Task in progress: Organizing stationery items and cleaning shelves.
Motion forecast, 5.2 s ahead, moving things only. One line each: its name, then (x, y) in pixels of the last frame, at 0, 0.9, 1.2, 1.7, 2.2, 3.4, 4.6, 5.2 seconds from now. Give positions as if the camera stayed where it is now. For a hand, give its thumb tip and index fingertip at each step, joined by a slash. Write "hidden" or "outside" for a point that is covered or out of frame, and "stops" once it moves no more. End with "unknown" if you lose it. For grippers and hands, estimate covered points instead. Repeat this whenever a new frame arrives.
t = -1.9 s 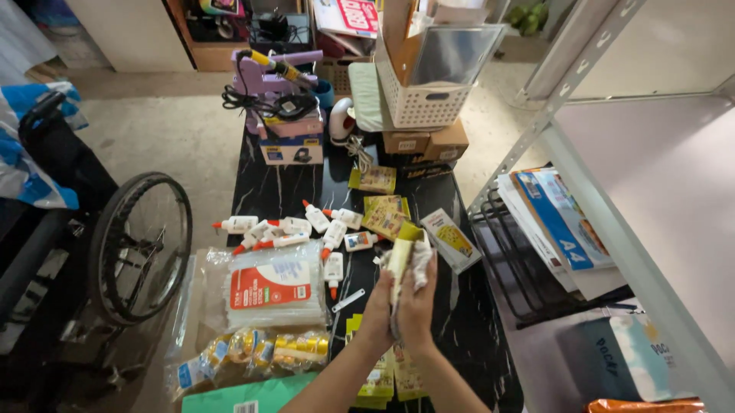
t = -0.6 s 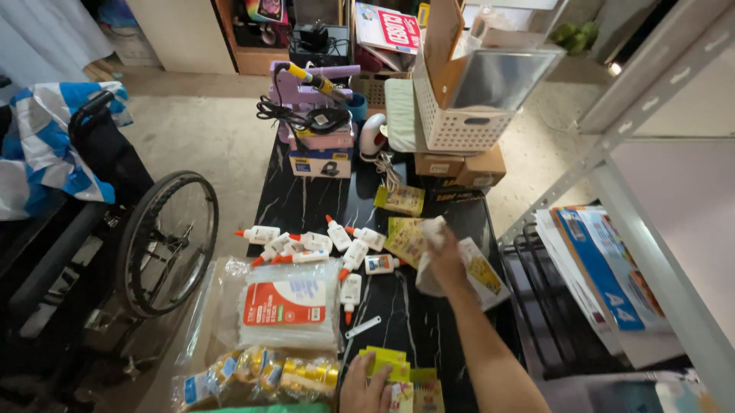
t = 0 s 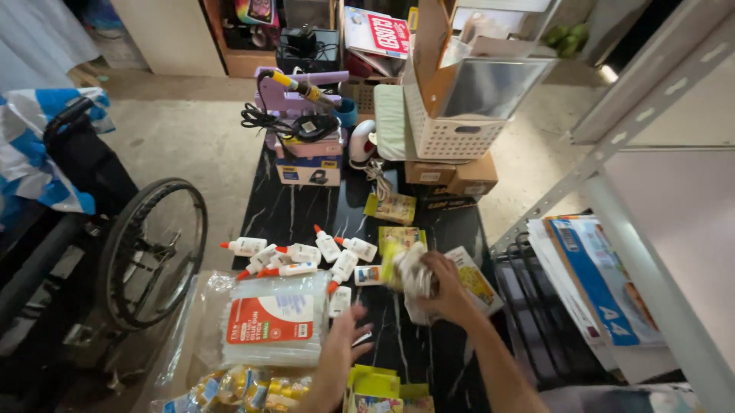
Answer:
white striped cloth: (416, 281) (497, 313) (475, 343) (450, 347) (458, 349) (491, 372) (466, 411) (476, 374)
yellow crayon box: (402, 263) (455, 344) (437, 326) (434, 310) (446, 299) (482, 343) (437, 409) outside
left hand: (349, 314)/(364, 306) (438, 347)/(450, 318) (404, 320)/(417, 304) (412, 312)/(426, 312) (433, 315)/(440, 323) (464, 320)/(471, 321) (432, 384)/(425, 378) (434, 385)/(424, 376)
right hand: (416, 296)/(429, 257) (494, 304)/(493, 293) (491, 319)/(481, 303) (461, 327)/(444, 306) (468, 337)/(457, 316) (518, 333)/(480, 312) (463, 388)/(460, 381) (459, 336)/(458, 330)

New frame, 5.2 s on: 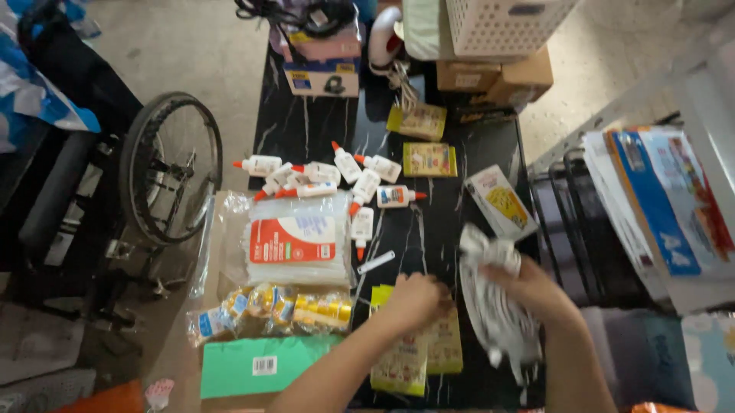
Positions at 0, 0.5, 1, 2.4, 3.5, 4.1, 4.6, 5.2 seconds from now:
white striped cloth: (496, 301) (441, 164) (416, 171) (410, 232) (425, 201) (441, 208) (435, 227) (473, 322)
yellow crayon box: (430, 159) (427, 151) (418, 167) (391, 210) (402, 219) (425, 235) (409, 223) (445, 340)
left hand: (451, 310)/(441, 301) (446, 293)/(442, 289) (385, 221)/(396, 218) (386, 221)/(408, 210) (387, 204)/(403, 201) (401, 205)/(405, 207) (401, 207)/(393, 203) (434, 290)/(430, 286)
right hand: (481, 263)/(480, 257) (395, 164)/(421, 138) (413, 197)/(425, 158) (389, 234)/(412, 209) (434, 191)/(423, 186) (433, 201)/(410, 194) (425, 222)/(441, 214) (462, 308)/(462, 295)

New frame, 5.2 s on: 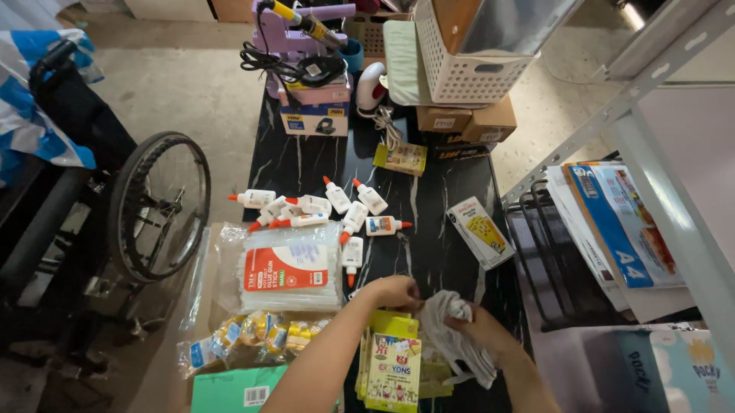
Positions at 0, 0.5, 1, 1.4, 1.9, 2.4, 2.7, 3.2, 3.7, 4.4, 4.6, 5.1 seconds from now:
white striped cloth: (457, 333) (465, 202) (418, 156) (404, 221) (411, 228) (417, 229) (419, 243) (419, 264) (407, 265) (405, 263) (423, 221) (448, 269)
yellow crayon box: (401, 157) (401, 157) (392, 141) (379, 193) (397, 209) (406, 207) (402, 213) (406, 229) (425, 252) (390, 298) (422, 291) (417, 254)
left hand: (419, 304)/(416, 301) (416, 317)/(415, 314) (397, 272)/(396, 272) (377, 200)/(374, 194) (394, 226)/(412, 222) (393, 226)/(407, 226) (377, 215)/(382, 202) (388, 213)/(388, 199) (431, 244)/(421, 213) (378, 230)/(403, 229) (409, 236)/(410, 222) (404, 249)/(393, 229)
right hand: (446, 319)/(445, 309) (462, 182)/(462, 176) (394, 164)/(409, 132) (397, 213)/(401, 195) (411, 209)/(410, 201) (422, 223)/(404, 214) (440, 228)/(429, 229) (442, 243)/(424, 233) (424, 234)/(403, 226) (429, 232)/(408, 234) (429, 238)/(403, 240) (446, 240)/(440, 238)

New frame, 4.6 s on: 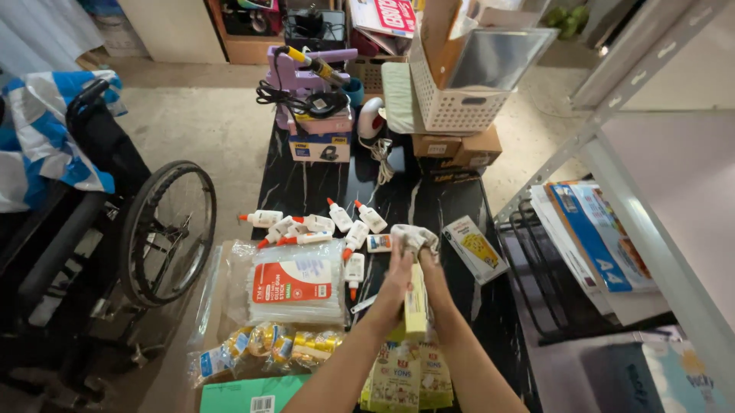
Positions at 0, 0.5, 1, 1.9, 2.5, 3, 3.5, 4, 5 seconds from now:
white striped cloth: (415, 240) (440, 286) (433, 275) (431, 269) stops
yellow crayon box: (415, 301) (412, 267) (405, 341) (426, 345) (436, 330) (514, 315) outside outside outside
yellow crayon box: hidden hidden hidden (397, 353) (409, 342) (464, 318) outside outside outside
yellow crayon box: hidden hidden hidden (386, 350) (394, 339) (441, 316) outside outside outside
left hand: (401, 252)/(402, 240) (397, 263)/(387, 246) (386, 320)/(383, 313) (396, 361)/(377, 333) (406, 359)/(370, 324) (441, 359)/(407, 298) outside/(722, 403) outside outside
right hand: (420, 251)/(396, 255) (436, 254)/(430, 253) (409, 289)/(422, 262) (439, 348)/(420, 347) (445, 336)/(419, 337) (498, 323)/(468, 313) outside outside outside

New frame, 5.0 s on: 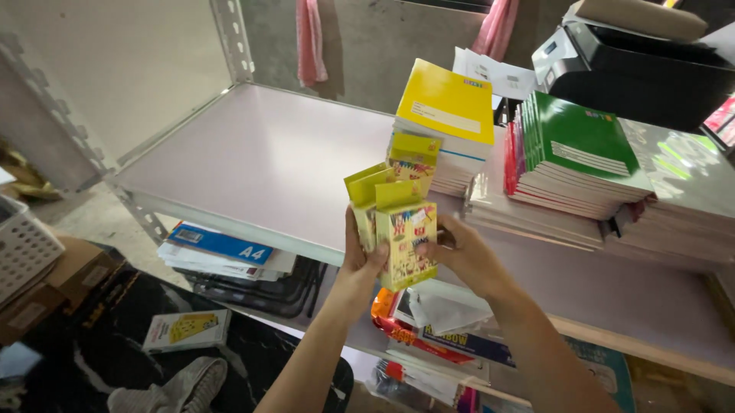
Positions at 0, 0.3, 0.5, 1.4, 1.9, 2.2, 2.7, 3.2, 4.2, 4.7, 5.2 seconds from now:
yellow crayon box: (408, 237) (421, 223) (467, 175) (443, 155) stops
yellow crayon box: (371, 215) (362, 221) (357, 219) (368, 226) (401, 174) (409, 168) stops
yellow crayon box: (358, 189) (339, 188) (327, 188) (393, 199) (357, 207) (380, 202) (450, 184) (464, 175) stops
left hand: (389, 248)/(348, 207) (366, 235)/(360, 212) (352, 232)/(347, 212) (360, 236)/(356, 215) (353, 220)/(340, 196) (372, 213)/(363, 189) (383, 182)/(357, 159) (395, 187)/(377, 163) outside outside outside
right hand: (419, 250)/(418, 222) (438, 238)/(436, 209) (466, 199)/(480, 176) (427, 206)/(432, 187) (411, 179)/(419, 166) (426, 198)/(430, 179) (459, 195)/(469, 177) (456, 206)/(473, 189) outside outside outside

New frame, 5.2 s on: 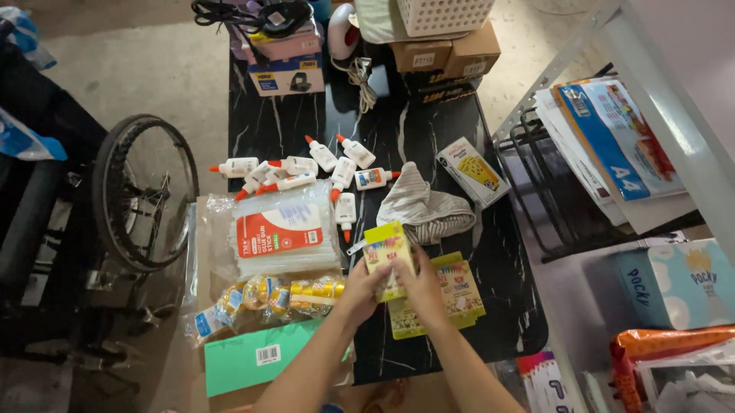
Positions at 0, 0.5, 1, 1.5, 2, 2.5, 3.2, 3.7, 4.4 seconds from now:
bunch of yellow crayon boxes: (389, 262) (397, 261) (421, 274) (392, 278) (697, 290) outside outside outside outside
bunch of yellow crayon boxes: (457, 289) (457, 289) (464, 278) (464, 292) outside outside outside outside outside
left hand: (388, 266)/(388, 253) (403, 273)/(387, 244) (427, 284)/(421, 272) (393, 287)/(396, 272) (674, 315)/(697, 274) outside outside outside outside
right hand: (397, 261)/(410, 244) (417, 257)/(421, 247) (470, 264)/(471, 277) (449, 284)/(441, 281) outside outside outside outside outside

